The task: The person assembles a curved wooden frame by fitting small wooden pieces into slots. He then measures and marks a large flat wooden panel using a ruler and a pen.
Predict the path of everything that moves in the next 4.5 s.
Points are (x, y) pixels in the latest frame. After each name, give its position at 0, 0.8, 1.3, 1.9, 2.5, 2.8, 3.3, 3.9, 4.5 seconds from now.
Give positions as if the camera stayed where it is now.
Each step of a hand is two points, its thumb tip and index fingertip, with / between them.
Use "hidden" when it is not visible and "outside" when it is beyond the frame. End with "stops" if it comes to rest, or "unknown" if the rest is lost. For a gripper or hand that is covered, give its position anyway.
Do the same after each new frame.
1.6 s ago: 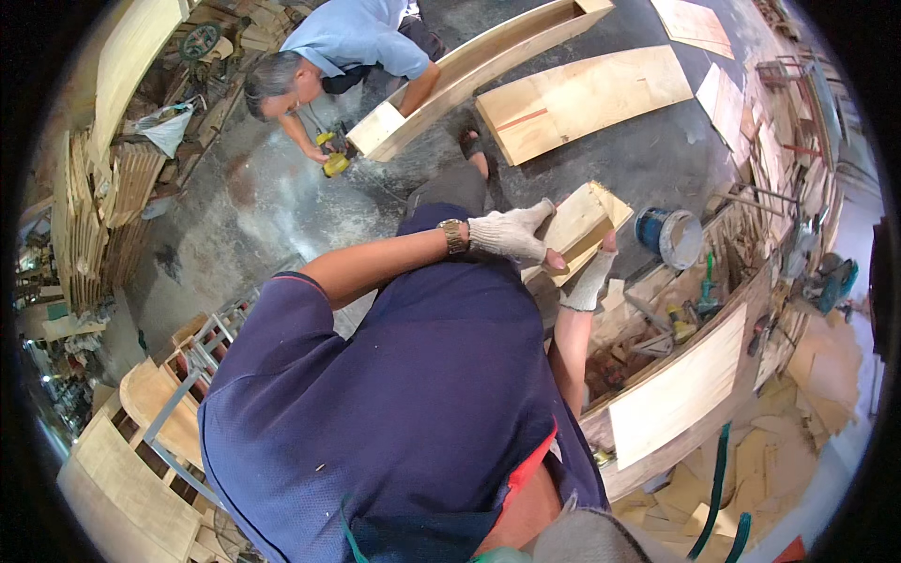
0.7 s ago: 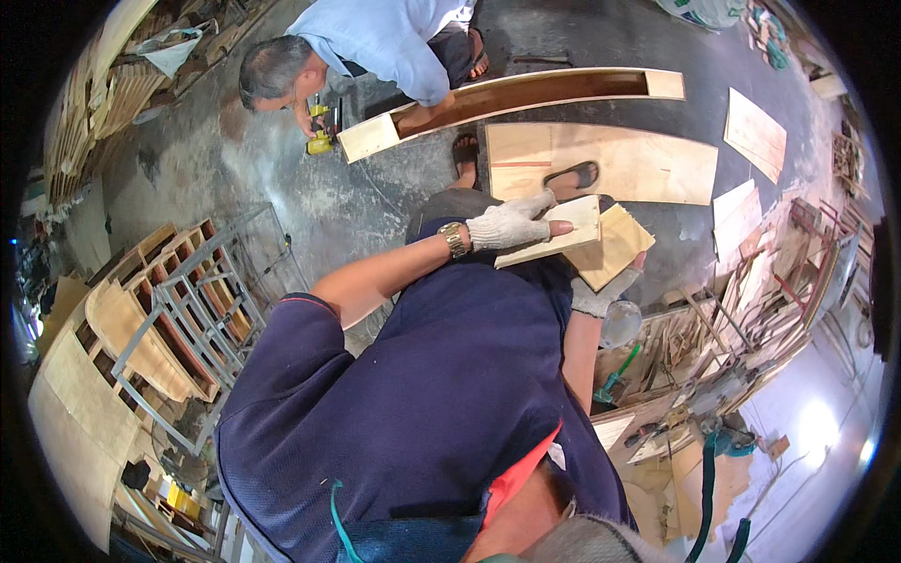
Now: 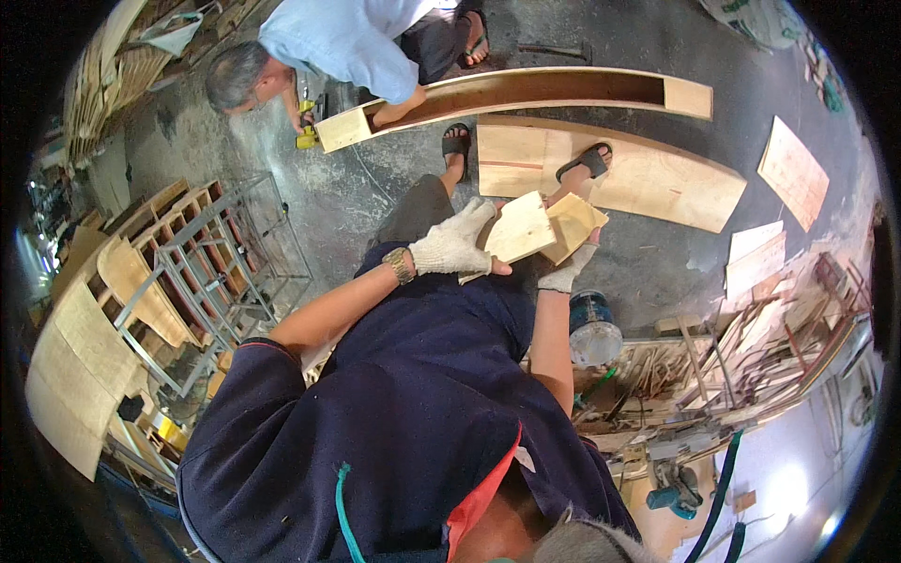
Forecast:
small pale plywood piece: (515, 232) (470, 234) (458, 197) (527, 133) (519, 126) (532, 117) (475, 114) (474, 114) (468, 117)
small yellowish plywood piece: (572, 227) (548, 237) (565, 256) (592, 195) (590, 153) (589, 136) (598, 99) (585, 102) (589, 101)
left hand: (509, 274)/(501, 210) (470, 222)/(469, 207) (447, 238)/(450, 172) (506, 166)/(512, 111) (529, 130)/(524, 126) (512, 109)/(514, 114) (451, 103)/(448, 115) (450, 93)/(452, 111) (444, 97)/(444, 117)
right hand: (604, 227)/(572, 200) (583, 243)/(551, 204) (610, 275)/(586, 219) (617, 209)/(603, 163) (609, 156)/(594, 146) (604, 134)/(595, 132) (611, 103)/(607, 87) (578, 96)/(579, 86) (577, 89)/(579, 88)

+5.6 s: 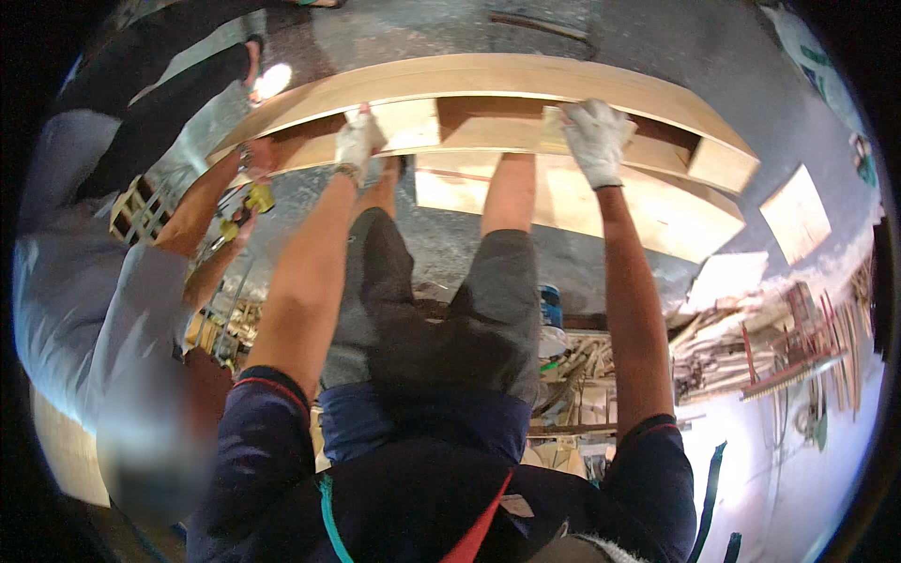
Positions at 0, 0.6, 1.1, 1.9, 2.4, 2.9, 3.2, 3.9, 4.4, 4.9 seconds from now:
small pale plywood piece: (401, 125) (406, 127) (382, 126) (375, 130) (373, 131) stops
small yellowish plywood piece: (577, 131) (570, 129) (569, 124) (567, 130) (567, 131) (565, 150) (593, 147) (581, 135) (591, 127) (561, 124)
left hand: (364, 103)/(371, 122) (374, 103)/(376, 124) (350, 107)/(356, 122) (344, 110)/(347, 125) (341, 110)/(343, 125) (339, 112)/(344, 129) stops
right hand: (566, 117)/(568, 112) (564, 112)/(569, 108) (566, 110)/(570, 104) (554, 116)/(555, 109) (544, 119)/(548, 103) (569, 130)/(576, 119) (622, 164)/(626, 160) (618, 151)/(618, 136) (617, 149)/(612, 136) (592, 148)/(591, 137)

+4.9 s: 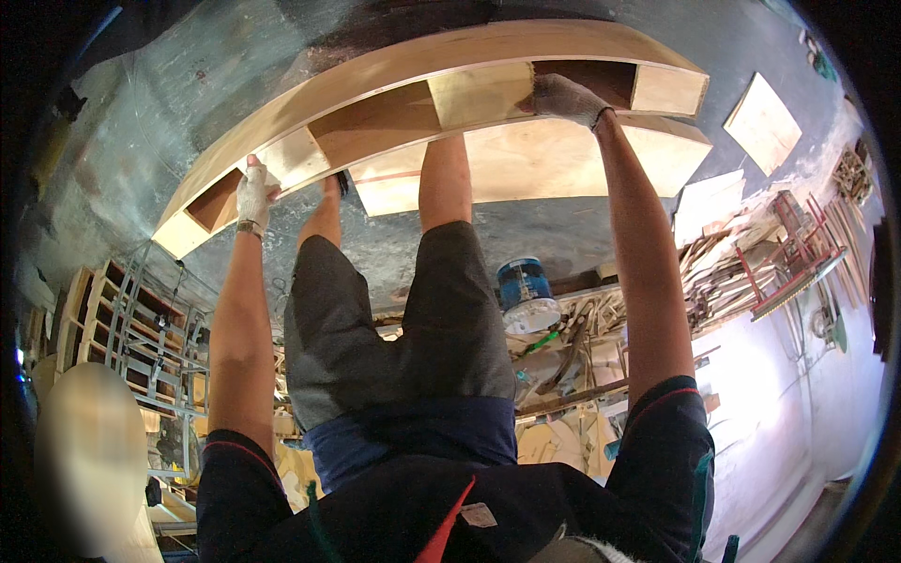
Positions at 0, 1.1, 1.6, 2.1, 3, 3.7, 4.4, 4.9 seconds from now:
small pale plywood piece: (290, 159) (298, 154) (320, 139) (330, 125) (311, 138) (285, 154) (274, 160) (274, 157)
small yellowish plywood piece: (481, 94) (506, 90) (534, 81) (563, 63) (528, 73) (480, 88) (470, 86) (469, 87)
left hand: (250, 154)/(264, 169) (262, 150)/(274, 165) (272, 136)/(286, 146) (276, 126)/(290, 142) (267, 143)/(279, 154) (247, 151)/(261, 163) (238, 155)/(253, 172) (236, 156)/(251, 172)
right hand: (521, 110)/(518, 99) (538, 101)/(534, 94) (561, 87)/(561, 92) (590, 87)/(588, 81) (558, 91)/(551, 85) (523, 98)/(517, 92) (513, 98)/(509, 88) (513, 102)/(517, 89)

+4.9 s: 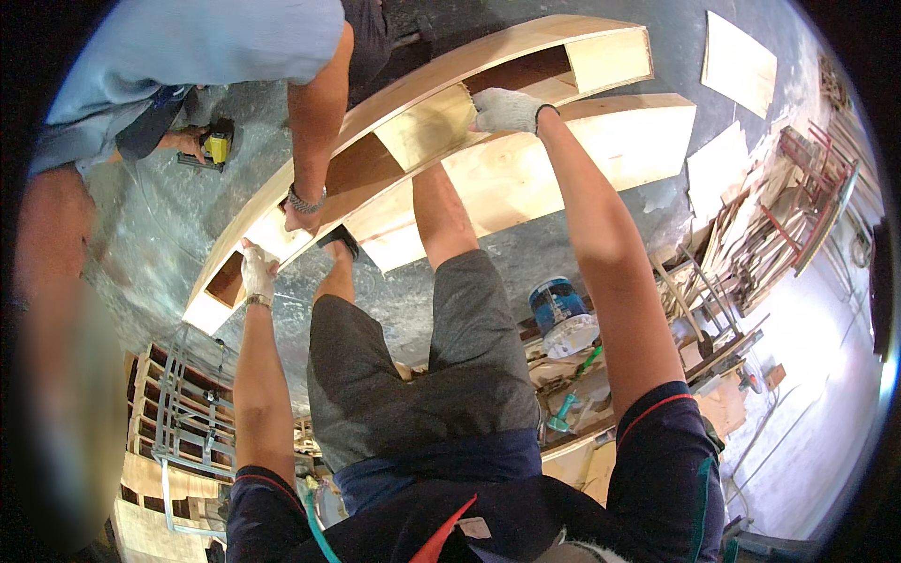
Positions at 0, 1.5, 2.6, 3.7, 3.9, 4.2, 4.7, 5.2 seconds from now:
small yellowish plywood piece: (427, 127) (469, 113) (465, 115) (453, 123) (456, 121) (460, 119) (454, 120) (510, 97)
left hand: (241, 238)/(259, 250) (281, 243)/(281, 250) (285, 254)/(269, 254) (378, 233)/(365, 223) (376, 239)/(356, 220) (375, 256)/(361, 243) (381, 262)/(369, 250) (350, 311)/(330, 298)
right hand: (471, 128)/(474, 114) (496, 117)/(505, 110) (493, 120)/(499, 115) (481, 125)/(482, 114) (483, 125)/(481, 114) (487, 123)/(487, 114) (485, 124)/(481, 114) (529, 130)/(526, 127)

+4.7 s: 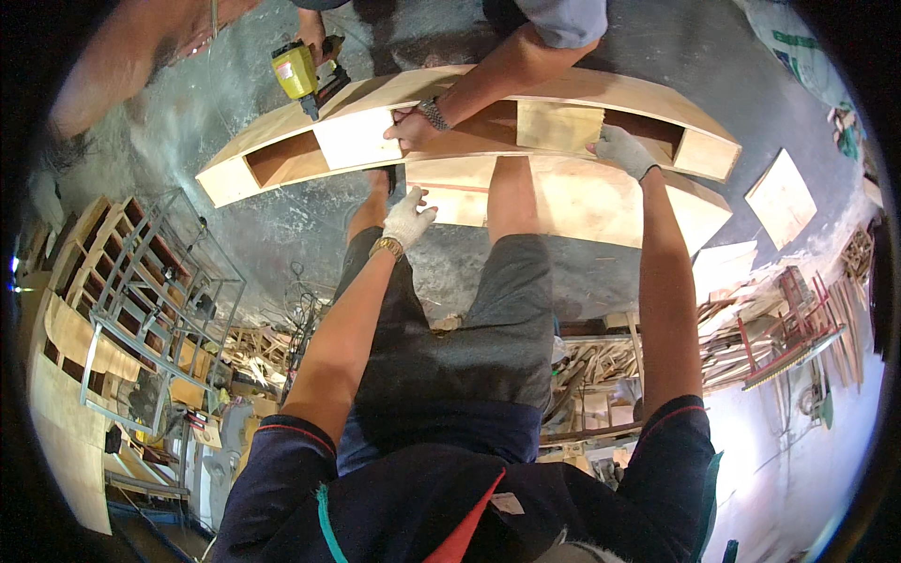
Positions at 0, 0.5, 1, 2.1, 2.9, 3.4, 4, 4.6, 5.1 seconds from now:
small yellowish plywood piece: (559, 127) (623, 139) (638, 37) hidden hidden hidden hidden hidden hidden
left hand: (434, 211)/(424, 195) (387, 243)/(367, 222) (298, 239)/(301, 233) (263, 213)/(256, 203) (557, 362)/(562, 356) (473, 403)/(467, 398) (357, 442)/(350, 440) (248, 489)/(232, 489) (163, 448)/(153, 442)
right hand: (587, 145)/(585, 135) (628, 173)/(623, 169) (537, 315)/(533, 312) (397, 352)/(398, 342) (361, 345)/(356, 336) (416, 331)/(417, 322) (487, 314)/(496, 300) (234, 432)/(232, 425) (167, 444)/(161, 442)

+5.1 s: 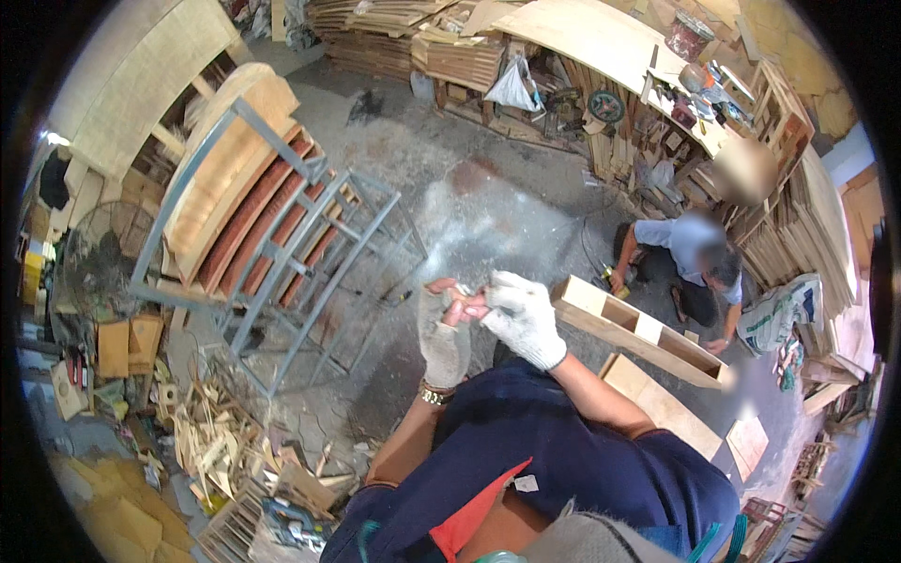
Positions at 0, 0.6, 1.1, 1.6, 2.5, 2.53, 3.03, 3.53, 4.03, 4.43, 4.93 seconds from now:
long metal ruler: (649, 75) (649, 75) (649, 75) (649, 75) (649, 75) (649, 75) (649, 75) (649, 75) (649, 75) (656, 88) (654, 93)
left hand: (460, 306)/(451, 282) (514, 133)/(518, 122) (497, 67)/(498, 65) (454, 27)/(457, 27) outside outside outside (456, 0)/outside (484, 9)/(486, 7) (499, 13)/(501, 12) (496, 16)/(499, 17)
right hand: (475, 317)/(482, 301) (526, 140)/(525, 135) (501, 73)/(505, 72) (459, 24)/(463, 25) outside outside outside (458, 2)/(465, 6) (544, 32)/(558, 36) (634, 102)/(655, 111) (636, 115)/(640, 122)

